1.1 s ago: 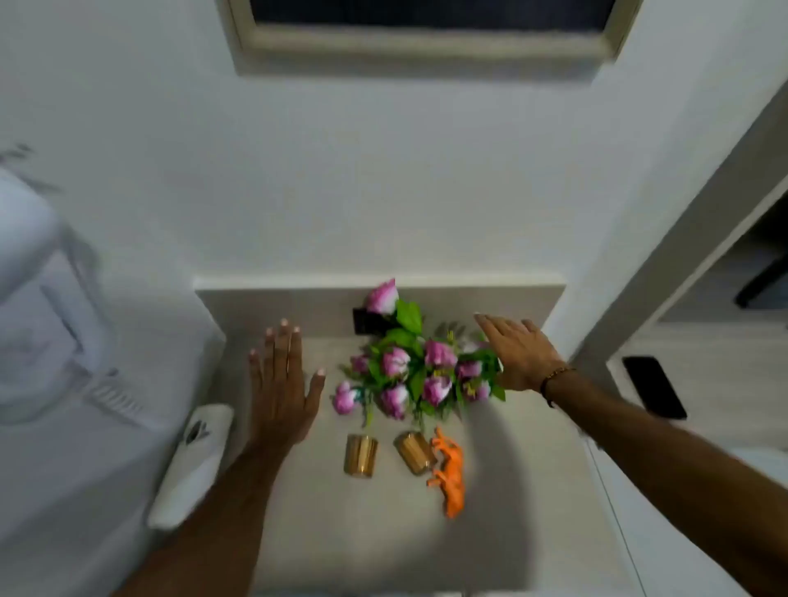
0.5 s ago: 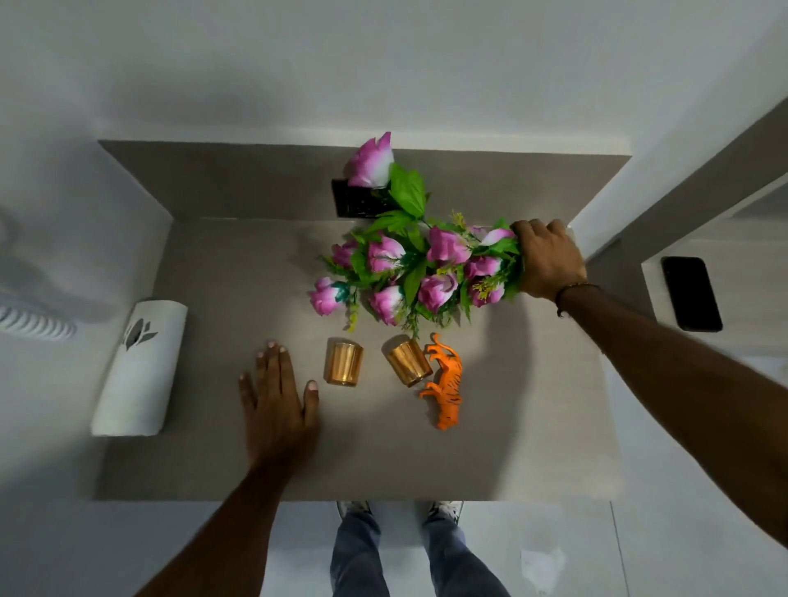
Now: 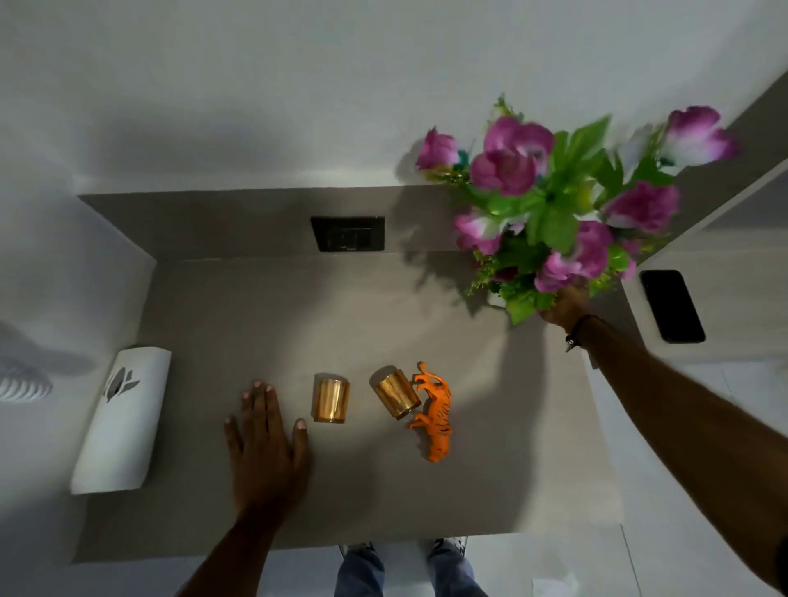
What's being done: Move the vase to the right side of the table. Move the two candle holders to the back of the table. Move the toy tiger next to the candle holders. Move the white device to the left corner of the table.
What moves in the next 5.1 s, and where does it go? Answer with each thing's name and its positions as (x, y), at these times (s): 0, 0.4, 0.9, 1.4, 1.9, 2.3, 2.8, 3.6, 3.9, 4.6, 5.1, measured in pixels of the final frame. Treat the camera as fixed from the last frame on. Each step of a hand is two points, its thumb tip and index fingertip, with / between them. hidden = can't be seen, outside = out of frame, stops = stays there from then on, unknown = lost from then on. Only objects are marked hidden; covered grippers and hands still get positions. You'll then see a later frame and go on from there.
gold candle holder: (330, 399) (330, 399) (334, 378) (330, 288) stops
gold candle holder: (395, 393) (395, 393) (384, 381) (382, 282) stops
orange toy tiger: (435, 412) (435, 412) (435, 412) (435, 412) (435, 411) (435, 313) (433, 285) (436, 291) stops
white device with leaf emblem: (123, 418) (123, 418) (123, 418) (123, 418) (123, 418) (123, 418) (123, 418) (163, 415) (165, 358) (196, 355) (135, 253)
left hand: (298, 423)/(265, 388) (297, 420)/(267, 389) (346, 386)/(335, 382) (341, 299)/(327, 279) (328, 392)/(303, 356) (329, 392)/(303, 355) (332, 392)/(304, 354) (193, 405)/(151, 411) (218, 370)/(142, 372) (218, 394)/(180, 382) (158, 289)/(134, 279)
right hand: (540, 312)/(550, 295) (496, 355)/(512, 342) (369, 375)/(395, 367) (366, 295)/(384, 270) (418, 401)/(443, 426) (426, 305)/(441, 318) (430, 301)/(461, 304) (335, 410)/(364, 364) (336, 409)/(364, 363) (232, 371)/(228, 353) (183, 281)/(167, 258)

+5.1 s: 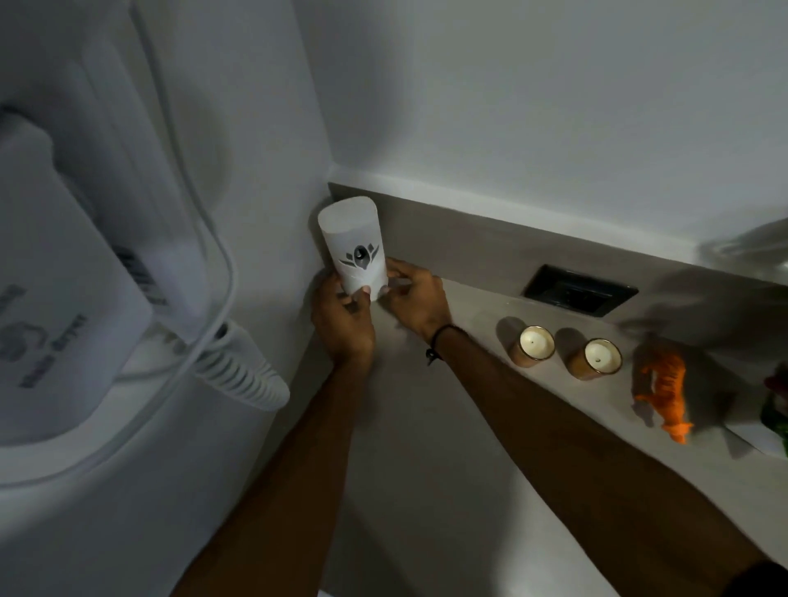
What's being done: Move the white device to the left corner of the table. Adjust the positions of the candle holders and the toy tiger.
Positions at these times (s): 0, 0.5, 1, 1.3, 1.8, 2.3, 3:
gold candle holder: (532, 347) (532, 347) (536, 346) (534, 324) (531, 308) stops
gold candle holder: (596, 359) (596, 359) (603, 361) (604, 338) (608, 328) stops
orange toy tiger: (667, 394) (667, 394) (667, 394) (667, 394) (667, 394) (671, 378) (677, 383)
left hand: (363, 290)/(343, 273) (362, 306)/(361, 310) (534, 373)/(514, 336) (543, 340)/(524, 308) (540, 343)/(501, 304) (542, 425)/(517, 376) (541, 427)/(515, 377)
right hand: (391, 290)/(380, 261) (411, 306)/(406, 285) (583, 383)/(616, 376) (588, 350)/(611, 345) (604, 357)/(618, 344) (679, 382)/(683, 385) (754, 467)/(771, 486)

